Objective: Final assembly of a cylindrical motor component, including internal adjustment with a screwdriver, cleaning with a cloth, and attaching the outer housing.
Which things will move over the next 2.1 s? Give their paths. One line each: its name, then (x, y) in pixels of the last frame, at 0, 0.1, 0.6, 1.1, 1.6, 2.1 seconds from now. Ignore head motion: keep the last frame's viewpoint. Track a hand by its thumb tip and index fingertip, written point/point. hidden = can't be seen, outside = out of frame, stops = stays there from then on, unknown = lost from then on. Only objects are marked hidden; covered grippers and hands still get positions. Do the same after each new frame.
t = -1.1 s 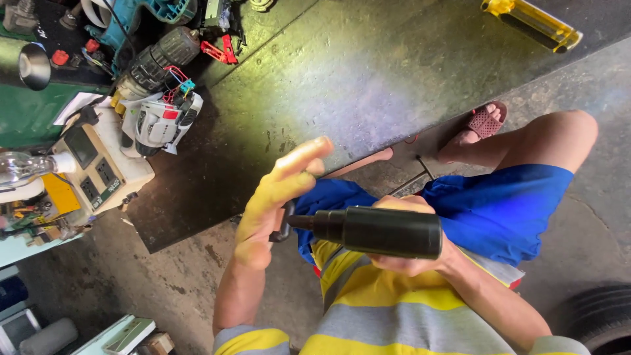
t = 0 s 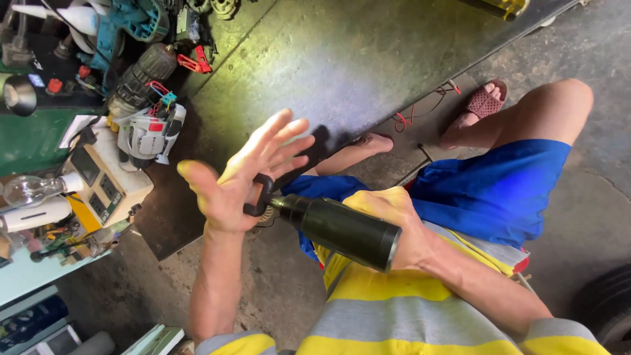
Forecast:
dark green massage gun: (330, 227) (330, 229) (314, 226) (310, 223) (303, 232) (304, 232)
left hand: (184, 169)/(288, 116) (190, 171)/(291, 117) (183, 172)/(276, 111) (179, 176)/(272, 107) (182, 143)/(295, 142) (197, 127)/(295, 145)
right hand: (330, 233)/(321, 241) (331, 231)/(320, 245) (337, 239)/(344, 221) (328, 239)/(342, 216) (343, 286)/(326, 219) (357, 267)/(314, 214)

